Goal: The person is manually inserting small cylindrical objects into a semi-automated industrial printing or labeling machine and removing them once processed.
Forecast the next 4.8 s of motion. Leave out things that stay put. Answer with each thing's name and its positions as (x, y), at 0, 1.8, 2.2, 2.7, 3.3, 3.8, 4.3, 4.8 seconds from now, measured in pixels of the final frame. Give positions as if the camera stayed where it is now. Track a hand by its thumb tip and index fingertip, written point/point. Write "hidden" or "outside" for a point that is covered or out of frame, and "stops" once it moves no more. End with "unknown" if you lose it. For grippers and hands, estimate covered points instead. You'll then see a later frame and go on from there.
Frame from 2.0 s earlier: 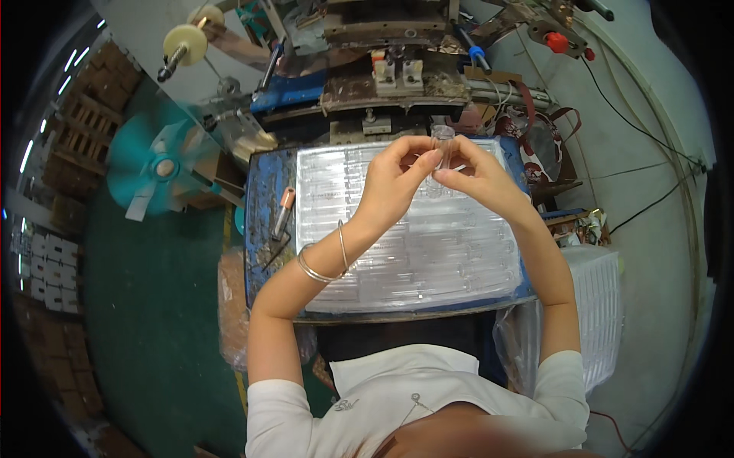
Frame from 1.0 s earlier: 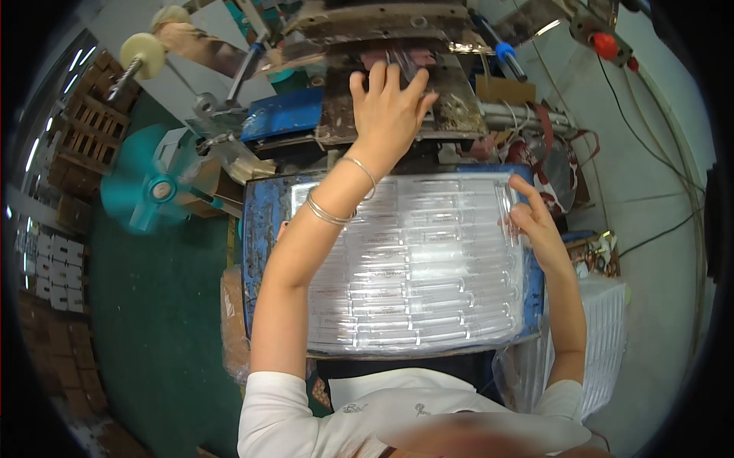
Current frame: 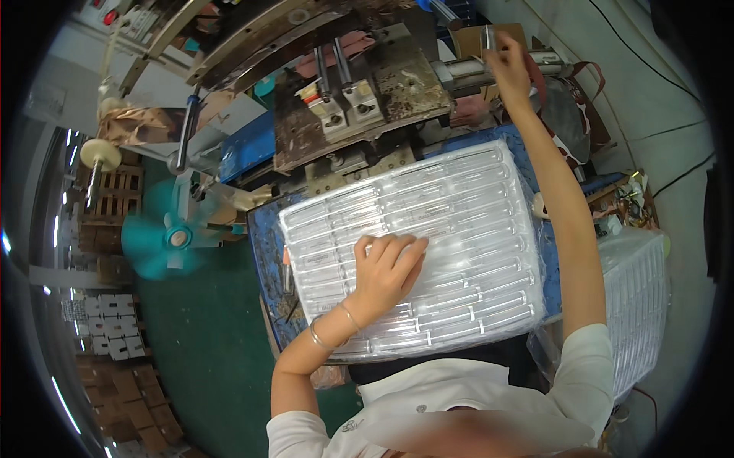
clear plastic tube: (489, 46) (471, 118) (455, 202) (379, 272) (365, 228) (286, 104) (276, 102) (264, 111)
left hand: (417, 256)/(423, 242) (415, 296)/(411, 266) (408, 296)/(398, 268) (381, 318)/(372, 302) (430, 292)/(424, 278) (453, 317)/(444, 297) stops
right hand: (488, 57)/(501, 39) (497, 117)/(489, 106) (513, 166)/(508, 147) (424, 249)/(412, 235) (448, 159)/(441, 145) (352, 33)/(370, 29) (346, 28)/(355, 19) (338, 32)/(347, 23)

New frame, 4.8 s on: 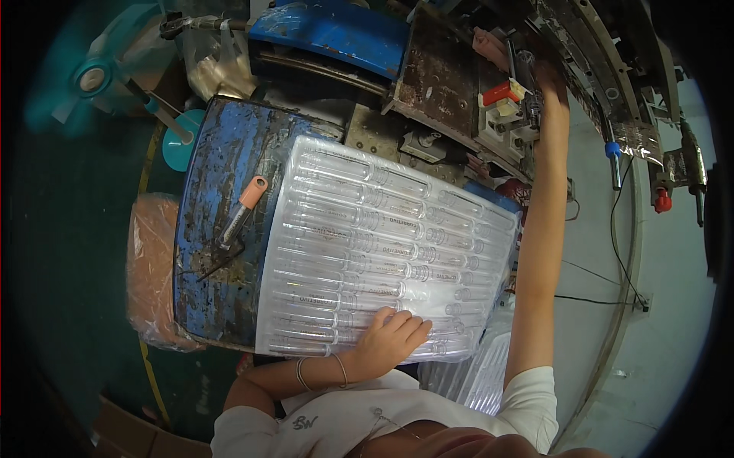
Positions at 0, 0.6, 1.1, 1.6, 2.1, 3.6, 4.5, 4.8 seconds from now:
clear plastic tube: (529, 82) (531, 77) (562, 127) (562, 127) (562, 127) hidden hidden hidden
clear plastic tube: hidden hidden hidden (472, 286) (524, 254) (527, 89) stops
left hand: (420, 341)/(427, 324) (421, 342)/(428, 325) (424, 335)/(430, 322) (432, 305)/(444, 304) (466, 300)/(463, 275) (402, 313)/(430, 304) (401, 312)/(424, 301) (402, 313)/(424, 301)
right hand: (545, 71)/(537, 61) (546, 72)/(540, 63) (572, 152)/(569, 139) (477, 320)/(459, 288) (519, 265)/(502, 228) (531, 77)/(521, 68) (538, 75)/(533, 64) (538, 75)/(534, 64)

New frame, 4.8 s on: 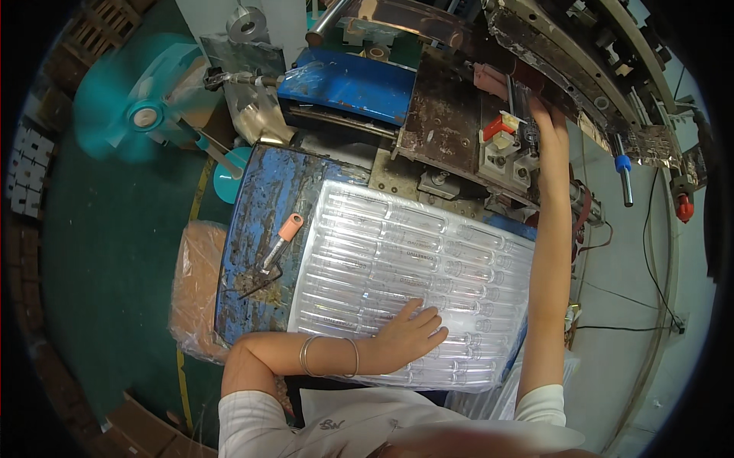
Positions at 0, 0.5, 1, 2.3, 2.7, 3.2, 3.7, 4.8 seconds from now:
clear plastic tube: (526, 114) (526, 114) (526, 114) (526, 114) (520, 110) (451, 351) hidden hidden
clear plastic tube: hidden hidden hidden (560, 271) (583, 226) (542, 137) (526, 126) (527, 114)
left hand: (422, 342)/(443, 331) (423, 344)/(439, 334) (426, 324)/(443, 315) (498, 279)/(501, 257) (527, 168)/(540, 137) (442, 368)/(461, 364) (414, 367)/(439, 357) (416, 364)/(432, 352)
right hand: (537, 101)/(537, 89) (570, 133)/(564, 119) (577, 286)/(581, 268) (551, 276)/(539, 248) (588, 221)/(584, 201) (542, 115)/(538, 113) (537, 98)/(534, 95) (545, 105)/(535, 95)

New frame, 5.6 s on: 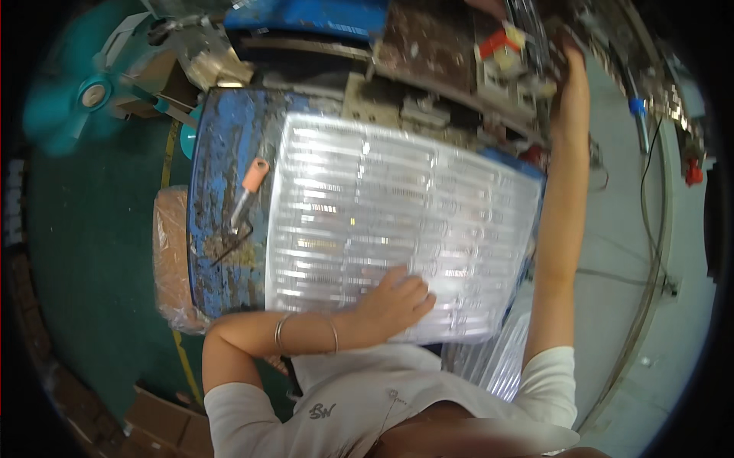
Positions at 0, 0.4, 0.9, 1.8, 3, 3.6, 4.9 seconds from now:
clear plastic tube: (532, 29) (532, 29) (532, 29) (532, 29) (438, 293) hidden hidden
clear plastic tube: hidden hidden hidden (424, 298) (531, 34) (534, 32) (535, 38)
left hand: (408, 310)/(427, 297) (420, 323)/(444, 303) (409, 318)/(420, 306) (413, 317)/(425, 301) (428, 316)/(453, 309) (419, 299)/(437, 280) (405, 336)/(406, 331)
right hand: (569, 42)/(557, 32) (582, 203)/(578, 182) (538, 249)/(538, 220) (500, 229)/(494, 212) (545, 17)/(535, 12) (554, 23)/(538, 14) (556, 26)/(545, 17)

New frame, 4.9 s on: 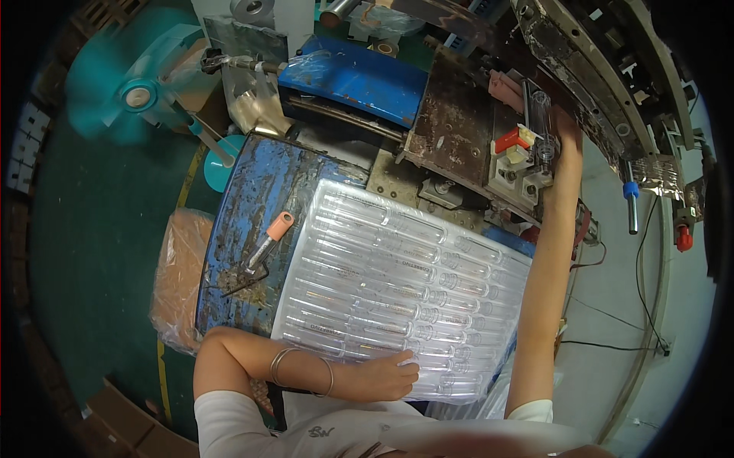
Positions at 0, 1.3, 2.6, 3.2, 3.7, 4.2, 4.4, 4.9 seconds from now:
clear plastic tube: (544, 128) hidden (560, 264) hidden hidden hidden hidden hidden
clear plastic tube: hidden hidden (573, 160) (543, 123) (543, 123) (543, 123) (541, 121) (537, 134)
left hand: (395, 391)/(397, 386) (401, 380)/(409, 372) (532, 284)/(558, 280) (405, 385)/(418, 377) (403, 384)/(412, 377) (404, 385)/(412, 378) (403, 384)/(413, 376) (397, 385)/(406, 379)
right hand: (563, 117)/(555, 107) (533, 326)/(536, 310) (582, 145)/(563, 144) (560, 111)/(551, 99) (559, 112)/(551, 96) (560, 111)/(554, 98) (557, 109)/(551, 93) (571, 164)/(576, 140)

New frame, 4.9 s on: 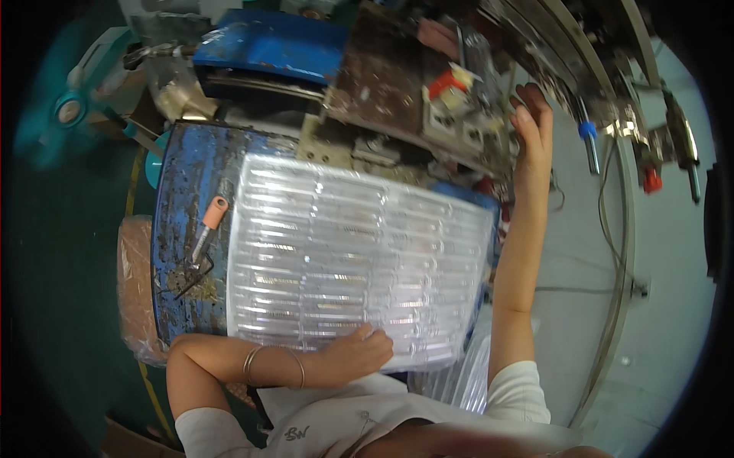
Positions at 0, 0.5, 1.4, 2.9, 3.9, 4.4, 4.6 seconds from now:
clear plastic tube: hidden hidden (511, 201) (490, 69) (495, 71) (487, 60) (487, 60)
left hand: (370, 360)/(377, 352) (372, 346)/(385, 335) (447, 208)/(470, 171) (384, 371)/(399, 359) (388, 371)/(401, 361) (382, 375)/(397, 364) (381, 390)/(399, 380)
right hand: (523, 110)/(527, 87) (473, 212)/(478, 196) (532, 204)/(518, 186) (518, 66)/(500, 51) (514, 68)/(502, 57) (527, 106)/(522, 88) (560, 246)/(536, 224)

